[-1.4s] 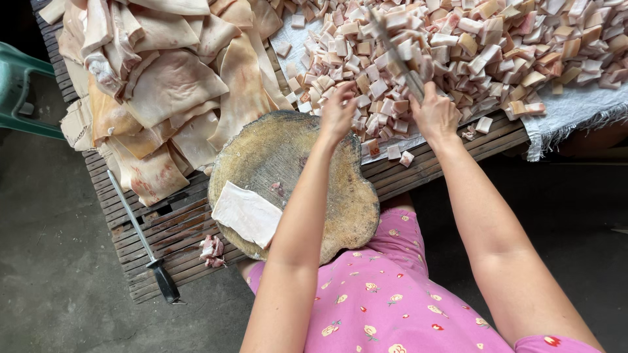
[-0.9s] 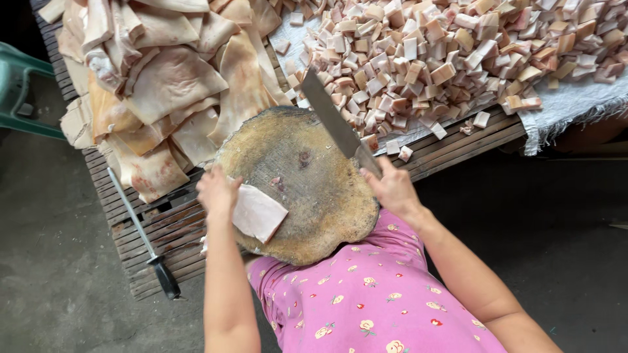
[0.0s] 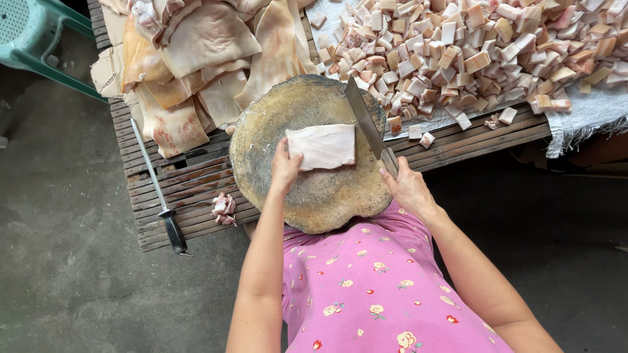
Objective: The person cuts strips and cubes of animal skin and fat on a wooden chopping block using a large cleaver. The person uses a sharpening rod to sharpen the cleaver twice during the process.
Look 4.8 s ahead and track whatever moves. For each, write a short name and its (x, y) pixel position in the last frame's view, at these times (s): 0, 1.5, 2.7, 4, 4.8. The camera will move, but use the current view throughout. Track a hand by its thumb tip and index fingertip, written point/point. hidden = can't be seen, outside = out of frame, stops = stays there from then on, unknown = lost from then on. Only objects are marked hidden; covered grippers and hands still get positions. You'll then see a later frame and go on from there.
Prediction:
large steel cleaver: (367, 123) (314, 111) (302, 95) (301, 158) (348, 137)
small rectangular piece of pork skin: (322, 147) (313, 161) (305, 160) (295, 168) (279, 175)
pork skin strip: hidden (299, 147) (299, 147) (299, 147) (313, 151)
left hand: (302, 150)/(286, 134) (298, 170)/(294, 158) (294, 160)/(287, 152) (301, 167)/(294, 158) (275, 173)/(278, 165)
right hand: (382, 170)/(396, 167) (338, 152)/(349, 146) (340, 172)/(350, 160) (331, 197)/(342, 190) (368, 183)/(379, 174)

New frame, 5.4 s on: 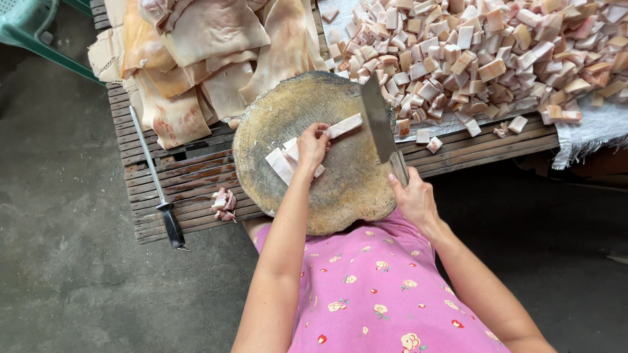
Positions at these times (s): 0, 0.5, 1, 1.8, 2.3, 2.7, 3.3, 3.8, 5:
large steel cleaver: (380, 123) (347, 114) (353, 75) (333, 154) (369, 123) (338, 107) (327, 119) (334, 119) (340, 127)
pork skin strip: hidden hidden hidden (310, 161) (336, 126) (335, 125) (328, 131) hidden hidden
pork skin strip: (292, 147) (292, 147) (292, 147) (292, 147) (292, 147) (292, 147) (292, 147) (293, 161) (325, 146)
left hand: (328, 134)/(328, 128) (327, 138)/(325, 135) (328, 135)/(327, 135) (308, 163)/(301, 148) (327, 128)/(321, 125) (324, 133)/(320, 131) (324, 137)/(322, 134) (299, 149)/(290, 136) (321, 150)/(317, 147)
right hand: (389, 175)/(399, 172) (366, 160)/(379, 156) (370, 149)/(381, 141) (367, 195)/(377, 182) (387, 171)/(398, 169) (362, 160)/(374, 152) (352, 167)/(365, 160) (363, 176)/(373, 164) (361, 175)/(375, 170)

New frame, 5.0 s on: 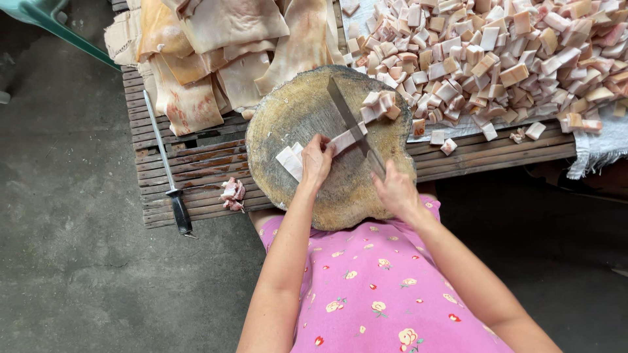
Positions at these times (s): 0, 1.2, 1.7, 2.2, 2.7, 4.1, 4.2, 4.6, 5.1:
large steel cleaver: (351, 123) (340, 150) (374, 127) (361, 78) (355, 80) (343, 131) (340, 151) (357, 130) (337, 129)
pork skin strip: (298, 152) (304, 157) (342, 135) (343, 133) (340, 135) hidden hidden hidden hidden
pork skin strip: (289, 163) (289, 163) (289, 163) (289, 163) (289, 163) (304, 169) (307, 173) (328, 167) (327, 171)
left hand: (331, 145)/(327, 142) (296, 162)/(283, 146) (328, 139)/(328, 134) (326, 138)/(322, 134) (326, 139)/(326, 134) (301, 160)/(294, 153) (301, 166)/(293, 160) (322, 157)/(314, 151) (319, 156)/(317, 151)
right hand: (371, 171)/(384, 168) (374, 194)/(385, 189) (395, 181)/(406, 175) (377, 156)/(390, 151) (378, 154)/(389, 149) (372, 184)/(380, 178) (371, 194)/(382, 190) (378, 180)/(391, 179) (361, 178)/(373, 177)

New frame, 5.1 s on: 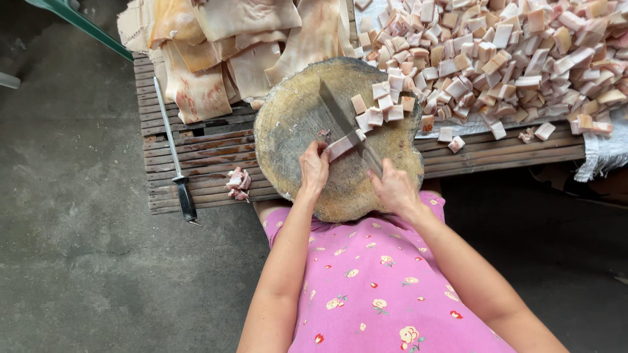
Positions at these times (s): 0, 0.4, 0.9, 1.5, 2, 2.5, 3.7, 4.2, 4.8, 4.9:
large steel cleaver: (345, 123) (344, 86) (396, 93) (447, 79) (427, 73) (385, 108) (394, 101) (392, 100) (380, 95) (369, 92)
large tapered sheet of pork skin: (312, 37) (312, 37) (312, 37) (312, 37) (312, 37) (312, 37) outside (330, 137) (338, 124) (337, 123)
handful of pork skin cubes: (380, 106) (380, 106) (369, 112) (434, 37) hidden hidden hidden hidden hidden hidden
left hand: (326, 149)/(324, 144) (330, 147)/(328, 143) (340, 138)/(338, 132) (418, 90)/(413, 52) (334, 65)/(327, 60) (289, 69)/(274, 64) outside (310, 94)/(296, 80) (315, 140)/(295, 135) (317, 138)/(300, 133)
right hand: (368, 172)/(380, 172) (370, 165)/(381, 162) (402, 161)/(409, 159) (432, 134)/(432, 142) (429, 135)/(432, 139) (396, 161)/(407, 154) (403, 155)/(414, 150) (400, 159)/(413, 155) (390, 153)/(400, 153) (381, 155)/(390, 154)

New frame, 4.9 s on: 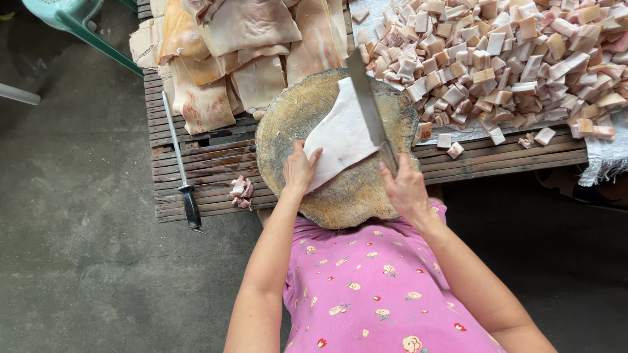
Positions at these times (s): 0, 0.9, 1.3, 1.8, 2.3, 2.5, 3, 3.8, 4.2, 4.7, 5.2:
large steel cleaver: (369, 106) (349, 98) (360, 73) (363, 123) (349, 95) (348, 121) (356, 90) (376, 69) (334, 117) (355, 131) (331, 141)
large tapered sheet of pork skin: (341, 135) (339, 153) (339, 152) (331, 151) (342, 145) (338, 156) (336, 157) (333, 147) (336, 162) (332, 146) (326, 159)
left hand: (320, 150)/(303, 146) (323, 162)/(316, 155) (320, 156)/(315, 155) (311, 156)/(305, 155) (323, 148)/(316, 147) (323, 156)/(317, 154) (322, 156)/(315, 155) (320, 138)/(312, 139) (328, 152)/(323, 154) (323, 133)/(315, 131) (317, 161)/(309, 152)
right hand: (382, 166)/(391, 165) (367, 146)/(379, 143) (386, 136)/(395, 134) (385, 171)/(398, 170) (365, 155)/(378, 147) (369, 169)/(381, 162) (383, 159)/(395, 155) (376, 161)/(387, 151) (357, 164)/(369, 160) (377, 179)/(389, 178) (352, 185)/(365, 180)

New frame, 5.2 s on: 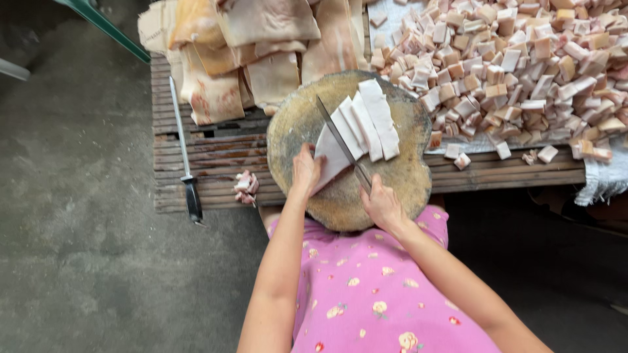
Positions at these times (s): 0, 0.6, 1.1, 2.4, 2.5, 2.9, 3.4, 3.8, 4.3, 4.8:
large steel cleaver: (339, 139) (323, 97) (331, 97) (313, 94) (314, 121) (301, 138) (380, 111) (365, 133) (418, 129) (405, 85)
large tapered sheet of pork skin: (331, 157) (324, 153) (325, 153) (319, 157) (319, 157) (311, 161) (298, 158) (294, 153) (385, 129) (386, 130)
left hand: (322, 158)/(313, 149) (313, 155)/(309, 145) (315, 155)/(306, 143) (292, 159)/(288, 149) (294, 163)/(291, 154) (318, 165)/(311, 161) (289, 157)/(289, 152) (283, 154)/(284, 149) (374, 132)/(373, 126) (372, 133)/(369, 133)
right hand: (358, 185)/(370, 181) (345, 142)/(355, 137) (367, 174)/(377, 171) (352, 183)/(361, 173) (342, 187)/(353, 178) (332, 183)/(344, 177) (398, 168)/(409, 169) (379, 181)/(393, 178) (419, 186)/(429, 186) (411, 163)/(421, 159)

